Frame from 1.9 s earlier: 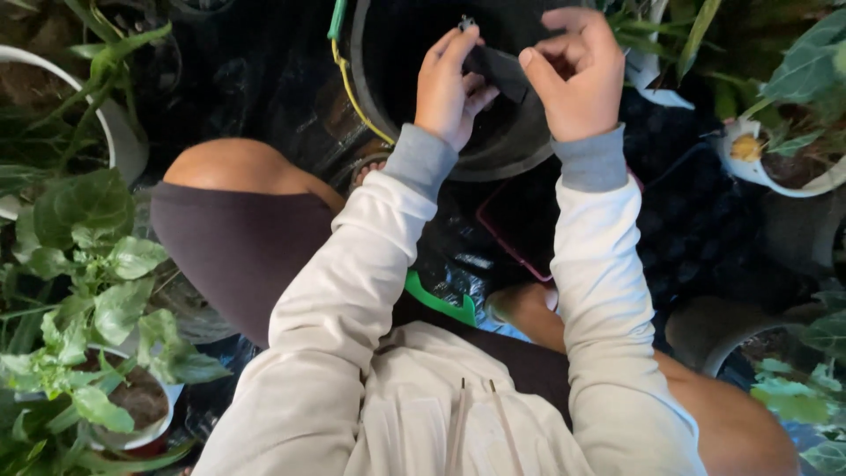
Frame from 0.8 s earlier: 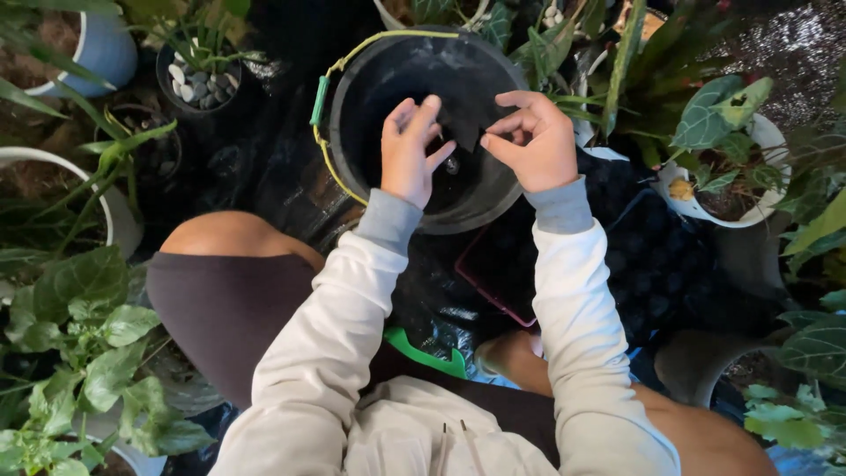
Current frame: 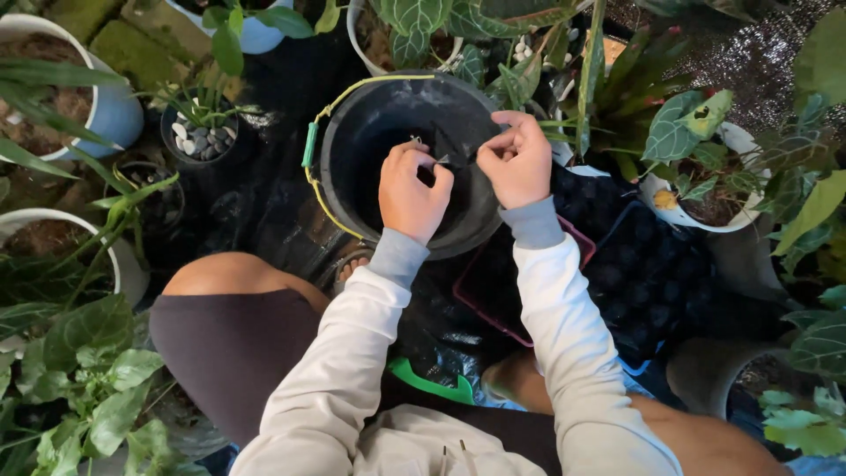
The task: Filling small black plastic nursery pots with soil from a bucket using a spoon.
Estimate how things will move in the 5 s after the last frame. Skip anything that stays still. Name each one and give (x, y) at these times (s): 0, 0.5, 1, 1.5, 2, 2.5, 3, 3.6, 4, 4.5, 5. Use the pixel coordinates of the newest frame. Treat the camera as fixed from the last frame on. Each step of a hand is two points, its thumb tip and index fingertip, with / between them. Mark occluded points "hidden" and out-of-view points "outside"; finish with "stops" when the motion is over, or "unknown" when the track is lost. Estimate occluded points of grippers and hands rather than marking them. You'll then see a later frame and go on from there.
small black plastic nursery pot: (452, 149) (444, 152) (420, 163) (383, 146) (364, 137) (357, 126) (355, 130) (384, 151) (388, 155) (385, 150) (382, 147)
metal spoon with gold handle: (432, 183) (432, 183) (432, 183) (432, 183) (432, 183) (432, 183) (432, 183) (438, 187) (442, 190) (447, 193) (506, 110)
left hand: (436, 164)/(434, 166) (412, 150)/(405, 130) (400, 140)/(395, 120) (350, 127)/(337, 127) (326, 118)/(315, 122) (321, 109)/(310, 110) (317, 114)/(307, 114) (353, 132)/(339, 130) (356, 134)/(344, 133) stops
right hand: (484, 151)/(491, 120) (471, 154)/(477, 124) (454, 156)/(456, 129) (454, 131)/(457, 121) (422, 142)/(422, 148) (415, 134)/(418, 145) (434, 169)/(434, 164) (441, 207)/(443, 208) (428, 203)/(434, 206) (452, 200)/(459, 204) (535, 117)/(531, 113)

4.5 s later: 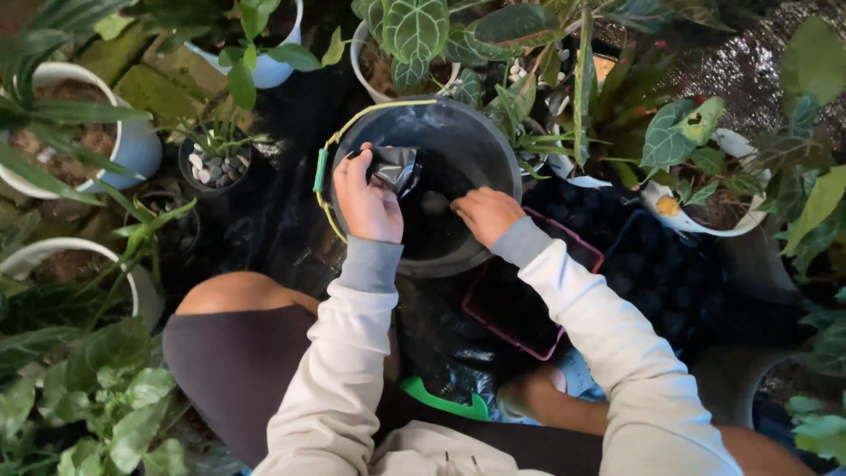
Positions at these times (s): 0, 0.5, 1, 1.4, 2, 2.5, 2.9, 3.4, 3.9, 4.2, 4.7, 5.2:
small black plastic nursery pot: (393, 168) (390, 165) (395, 158) (403, 155) (428, 172) (439, 171) (432, 172) (390, 160) (325, 148) (340, 148) (358, 143) (381, 159)
metal spoon with gold handle: (453, 206) (506, 121) (482, 156) (497, 145) (481, 163) (489, 155) (474, 161) (468, 149) (374, 179) (394, 196) (424, 221) (448, 190)
left hand: (364, 155)/(355, 158) (362, 154)/(353, 159) (373, 153)/(361, 157) (381, 154)/(370, 152) (402, 159)/(404, 138) (404, 152)/(414, 136) (429, 154)/(413, 140) (343, 140)/(354, 133) (268, 142)/(286, 137) (288, 139)/(301, 134) (315, 150)/(320, 135) (343, 143)/(353, 144)
right hand: (458, 215)/(464, 219) (534, 129)/(529, 126) (512, 141)/(505, 143) (538, 134)/(529, 135) (504, 147)/(493, 147) (524, 135)/(509, 141) (509, 141)/(495, 147) (512, 130)/(498, 137) (384, 188)/(381, 184) (400, 226)/(401, 230) (427, 217)/(430, 228) (459, 172)/(451, 182)

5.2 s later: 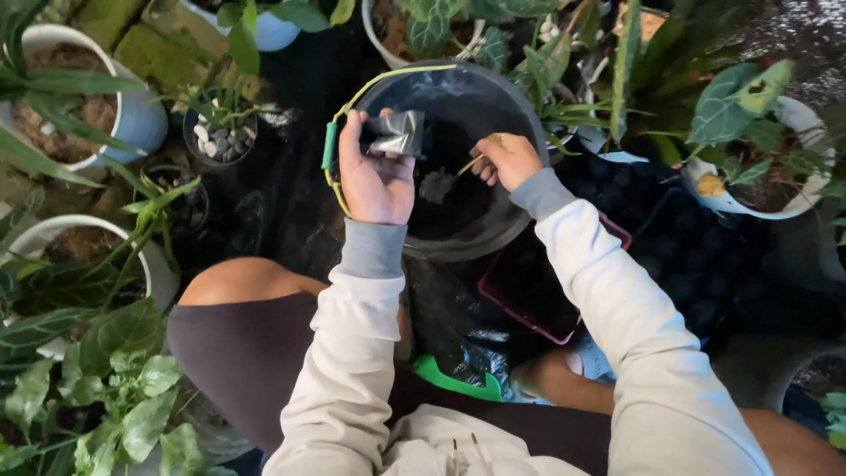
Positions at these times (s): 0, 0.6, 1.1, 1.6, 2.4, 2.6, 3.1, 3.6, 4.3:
small black plastic nursery pot: (395, 134) (409, 147) (432, 147) (441, 141) (427, 139) (434, 140) (459, 133) (450, 145) (447, 148)
metal spoon with gold handle: (468, 167) (518, 126) (505, 135) (490, 131) (493, 129) (485, 139) (499, 131) (484, 139) (486, 140)
left hand: (353, 115)/(364, 116) (374, 126)/(388, 135) (395, 129)/(409, 135) (409, 137)/(425, 137) (399, 139)/(418, 128) (404, 136)/(427, 125) (433, 150)/(442, 121) (429, 141)/(448, 136) (413, 132)/(432, 121)
right hand: (481, 144)/(472, 155) (549, 96)/(533, 110) (531, 108)/(517, 119) (504, 119)/(493, 120) (501, 138)/(497, 126) (492, 141)/(490, 134) (507, 124)/(502, 121) (491, 135)/(486, 135) (493, 148)/(488, 135)

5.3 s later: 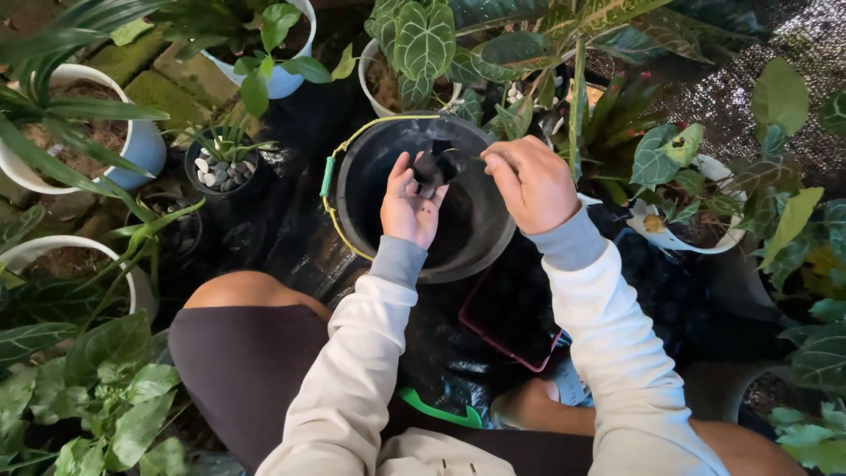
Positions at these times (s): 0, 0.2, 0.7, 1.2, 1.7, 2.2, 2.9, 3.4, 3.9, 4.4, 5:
small black plastic nursery pot: (432, 167) (440, 165) (439, 158) (457, 158) (467, 153) (499, 139) (449, 99) (437, 121) (417, 121) (411, 150) (389, 125)
metal spoon with gold handle: (476, 159) (486, 155) (487, 164) (502, 166) (510, 154) (560, 150) (506, 104) (486, 127) (471, 148) (457, 153) (429, 161)
left hand: (409, 172)/(409, 156) (414, 172)/(413, 154) (427, 169)/(418, 168) (437, 169)/(435, 162) (454, 163)/(447, 150) (466, 145)/(481, 134) (431, 103)/(429, 98) (405, 120)/(415, 118) (379, 129)/(398, 118) (394, 128)/(408, 130) (360, 116)/(380, 118)
right hand: (491, 157)/(485, 155) (509, 143)/(499, 144) (513, 144)/(501, 152) (531, 148)/(516, 154) (532, 137)/(520, 143) (596, 139)/(577, 144) (539, 83)/(520, 93) (516, 104)/(504, 113) (502, 137)/(487, 135) (477, 169)/(469, 161) (430, 164)/(431, 169)

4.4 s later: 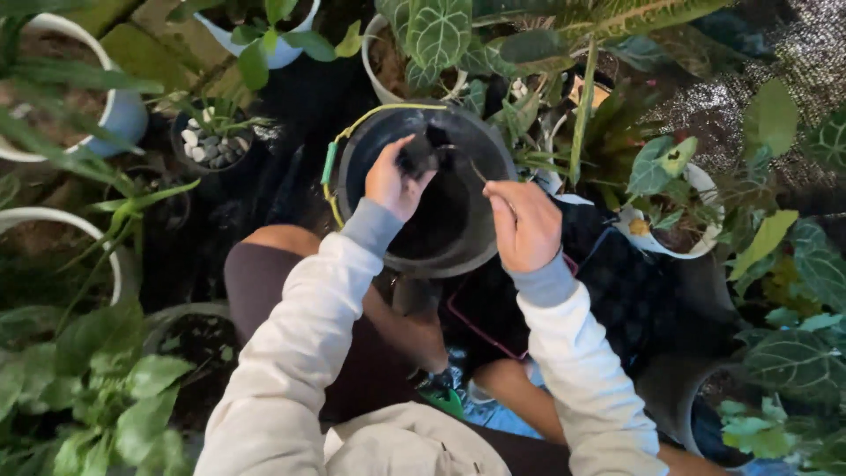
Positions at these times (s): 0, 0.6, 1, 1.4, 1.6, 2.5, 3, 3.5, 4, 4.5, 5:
small black plastic nursery pot: (420, 152) (399, 124) (391, 118) (389, 134) (398, 145) (444, 176) (437, 174) (435, 183) (436, 183) (421, 155) (415, 147)
metal spoon with gold handle: (477, 173) (431, 155) (437, 179) (443, 204) (462, 201) (498, 163) (472, 160) (477, 176) (480, 175) (485, 168) (449, 201)
left hand: (405, 128)/(419, 131) (371, 112)/(390, 115) (374, 126)/(381, 115) (371, 136)/(381, 131) (377, 144)/(385, 137) (423, 179)/(431, 173) (419, 180)/(429, 173) (418, 162)/(426, 169) (419, 164)/(432, 171) (397, 159)/(408, 144) (394, 147)/(407, 146)
right hand: (496, 192)/(488, 183) (433, 160)/(432, 164) (411, 206)/(411, 212) (456, 194)/(449, 198) (485, 187)/(475, 191) (528, 153)/(515, 158) (485, 188)/(478, 175) (499, 178)/(490, 177) (489, 184)/(483, 179) (500, 162)/(499, 162) (421, 223)/(425, 229)

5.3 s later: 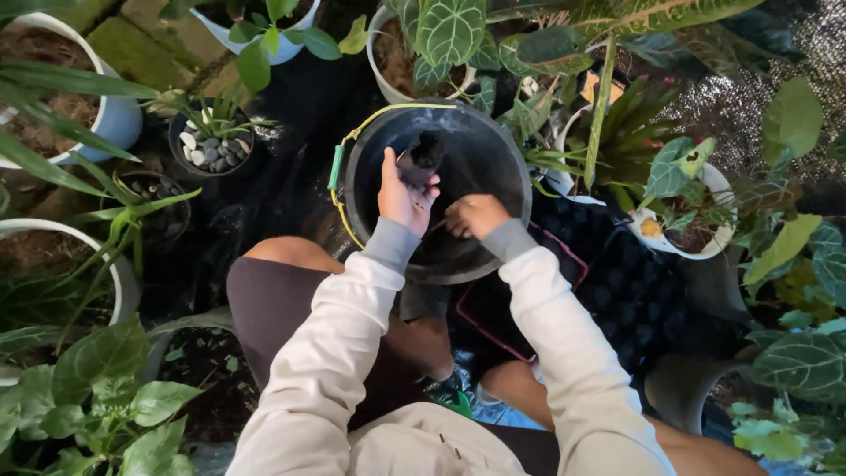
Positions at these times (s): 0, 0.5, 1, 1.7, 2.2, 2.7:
small black plastic nursery pot: (420, 159) (426, 173) (446, 192) (436, 182) (432, 184) (436, 188)
metal spoon with gold handle: (440, 223) (510, 187) (508, 179) (490, 185) (493, 194) (501, 196)
left hand: (393, 149)/(419, 155) (390, 155)/(422, 158) (417, 169)/(443, 182) (407, 163)/(432, 178) stops
right hand: (453, 210)/(449, 212) (537, 174)/(527, 177) (548, 165)/(533, 168) (504, 218)/(498, 204) (512, 223)/(503, 215) (529, 213)/(517, 208)

